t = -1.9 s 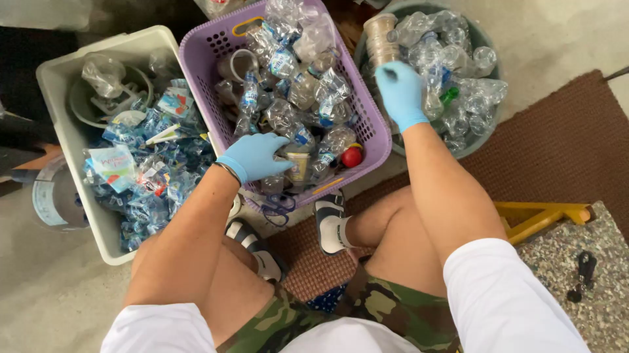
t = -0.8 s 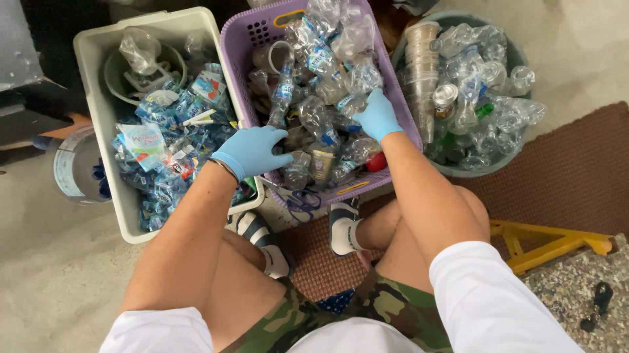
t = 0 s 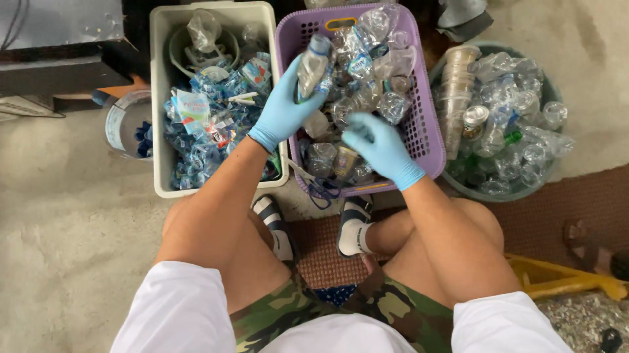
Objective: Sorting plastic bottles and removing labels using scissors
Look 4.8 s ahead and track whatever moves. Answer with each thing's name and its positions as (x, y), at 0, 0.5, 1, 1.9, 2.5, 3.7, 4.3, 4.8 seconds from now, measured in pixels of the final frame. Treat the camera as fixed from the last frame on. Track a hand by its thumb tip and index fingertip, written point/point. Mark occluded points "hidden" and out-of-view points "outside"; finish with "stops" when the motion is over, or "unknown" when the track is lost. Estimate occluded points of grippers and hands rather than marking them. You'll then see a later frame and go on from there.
clear plastic bottle with dark blue and yellow branding: (313, 80) (284, 70) (245, 72) (197, 71) (222, 88) (214, 85) (226, 86) (195, 80)
blue-handled scissors: (313, 183) (310, 181) (308, 179) (295, 83) (266, 122) (264, 131) (269, 129) (275, 125)
dark blue and yellow label: hidden hidden (239, 67) (198, 65) (230, 79) (217, 77) (232, 80) (192, 70)
left hand: (324, 92)/(316, 53) (290, 75)/(290, 49) (248, 67)/(248, 41) (193, 51)/(188, 29) (211, 72)/(222, 64) (171, 52)/(190, 69) (200, 68)/(204, 62) (147, 67)/(165, 63)
right hand: (345, 137)/(347, 118) (317, 194)/(323, 177) (316, 196)/(324, 183) (293, 96)/(292, 76) (270, 141)/(266, 125) (272, 141)/(273, 140) (269, 139)/(277, 132) (292, 138)/(283, 121)

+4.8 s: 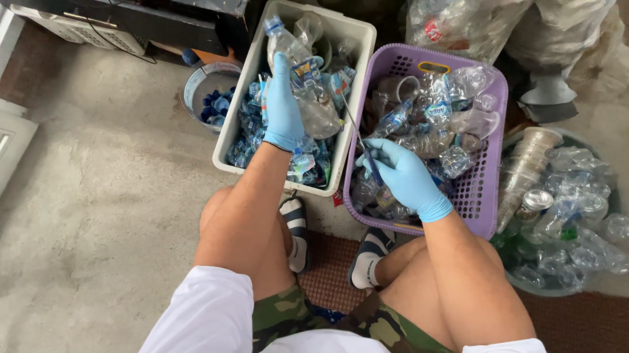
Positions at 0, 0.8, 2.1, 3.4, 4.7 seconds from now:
clear plastic bottle with dark blue and yellow branding: (304, 80) (320, 103) (367, 102) (367, 103) (363, 113)
blue-handled scissors: (364, 147) (350, 192) (352, 202) stops
dark blue and yellow label: (305, 71) (317, 78) (372, 102) (350, 109) hidden
left hand: (276, 58)/(281, 55) (296, 64)/(296, 44) (360, 113)/(341, 92) (359, 109)/(354, 105) (319, 108)/(317, 74)
right hand: (369, 162)/(364, 143) (367, 210)/(361, 204) (356, 150)/(403, 102) (359, 151)/(402, 98) (367, 149)/(389, 111)

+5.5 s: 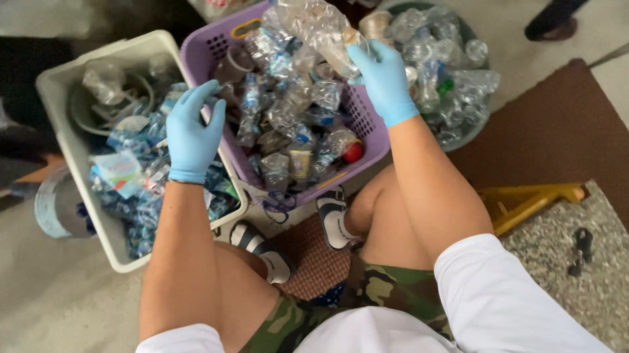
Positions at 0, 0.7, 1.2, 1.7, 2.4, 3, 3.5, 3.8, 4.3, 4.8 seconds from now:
clear plastic bottle with dark blue and yellow branding: (316, 29) (465, 61) (456, 60) stops
crumpled clear plastic bottle: (327, 95) (327, 95) (327, 95) (319, 93) (320, 84) (218, 130) (169, 151) (162, 149) (188, 153) (192, 158)
blue and green label: hidden hidden hidden hidden hidden (213, 133) (154, 148) (154, 142) (186, 149) (192, 153)
left hand: (218, 100)/(217, 83) (276, 103)/(280, 88) (261, 110)/(262, 94) (227, 123)/(226, 107) (226, 134)/(225, 119) (221, 133)/(196, 111) (138, 141)/(129, 130) (130, 127)/(133, 126) (166, 130)/(160, 128) (173, 141)/(178, 154)
right hand: (352, 48)/(370, 67) (451, 76)/(461, 70) (362, 68)/(365, 54) (313, 112)/(328, 79) (317, 108)/(332, 73) (230, 163)/(220, 100) (190, 174)/(187, 139) (198, 191)/(196, 149) (210, 199)/(216, 167) (221, 189)/(227, 180)

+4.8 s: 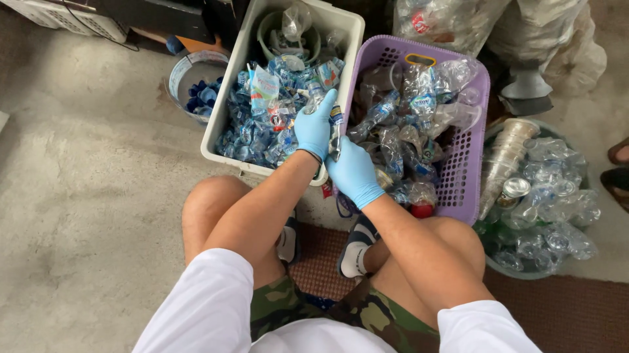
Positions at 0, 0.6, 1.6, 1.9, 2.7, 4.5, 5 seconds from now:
blue-handled scissors: (343, 201) (343, 201) (339, 177) (339, 177) (350, 138) (359, 146) (342, 176)
crumpled clear plastic bottle: (329, 118) (345, 102) (300, 83) (298, 79) (308, 80) (284, 68) hidden
blue and green label: (334, 115) (345, 99) (297, 75) (297, 71) (313, 79) hidden hidden
left hand: (335, 96)/(319, 107) (347, 70)/(336, 77) (287, 99)/(301, 53) (291, 63)/(304, 49) (313, 70)/(305, 46) (286, 49)/(248, 24) unknown
right hand: (330, 155)/(337, 153) (336, 141)/(342, 136) (352, 196)/(350, 189) (348, 193)/(350, 187) (362, 152)/(337, 148) (361, 156)/(362, 146) (349, 189)/(353, 190)

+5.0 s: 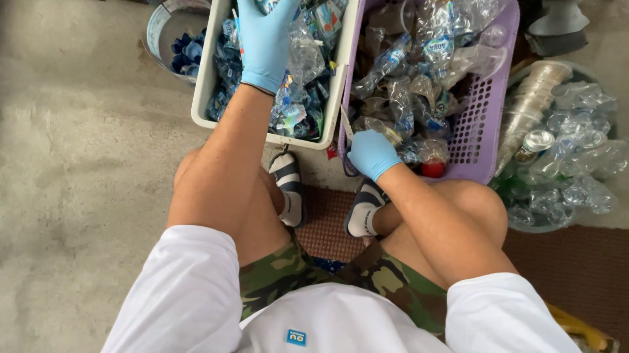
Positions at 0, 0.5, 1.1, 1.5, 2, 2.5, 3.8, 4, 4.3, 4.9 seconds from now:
crumpled clear plastic bottle: hidden hidden (361, 54) (368, 41) (371, 44) (372, 52) (357, 48) (352, 51) (352, 49) (375, 41)
blue and green label: hidden hidden (361, 56) (370, 48) (359, 45) (346, 50) (318, 48) (315, 47) (316, 49) (286, 35)
right hand: (356, 150)/(360, 151) (351, 131)/(367, 125) (344, 101)/(385, 47) (354, 95)/(394, 39) (353, 98)/(382, 47) (384, 87)/(358, 75) (368, 88)/(378, 56) (365, 91)/(373, 57) (364, 90)/(374, 55) (379, 78)/(398, 46)

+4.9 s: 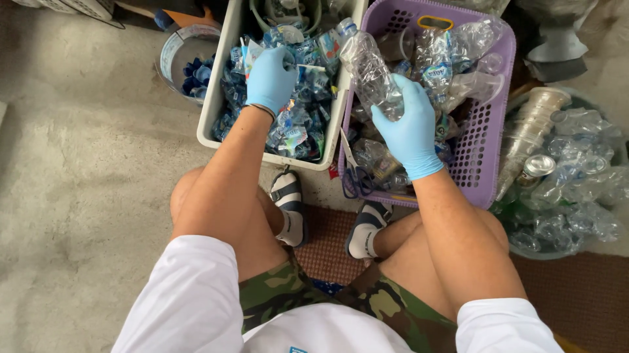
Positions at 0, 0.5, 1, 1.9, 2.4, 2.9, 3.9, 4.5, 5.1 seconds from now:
blue-handled scissors: (354, 169) (354, 169) (354, 169) (354, 169) (354, 169) (354, 169) (354, 169) (348, 159) (369, 114)
crumpled clear plastic bottle: (371, 72) (365, 69) (472, 78) (600, 169) stops
clear bottle with Aqua label: hidden hidden (405, 127) (405, 127) (405, 127) (398, 122) (384, 113) (311, 89) (291, 70)
left hand: (289, 69)/(292, 65) (328, 72)/(333, 57) (380, 120)/(387, 102) (409, 143)/(417, 123) (396, 141)/(401, 120) (362, 130)/(367, 111) (362, 138)/(365, 103) (320, 76)/(309, 47) (272, 49)/(280, 18)
right hand: (376, 105)/(392, 76) (376, 108)/(389, 73) (469, 105)/(496, 80) (579, 172)/(626, 182) (453, 133)/(462, 124) (388, 142)/(406, 136) (390, 131)/(408, 84) (355, 180)/(363, 167) (371, 145)/(368, 115)

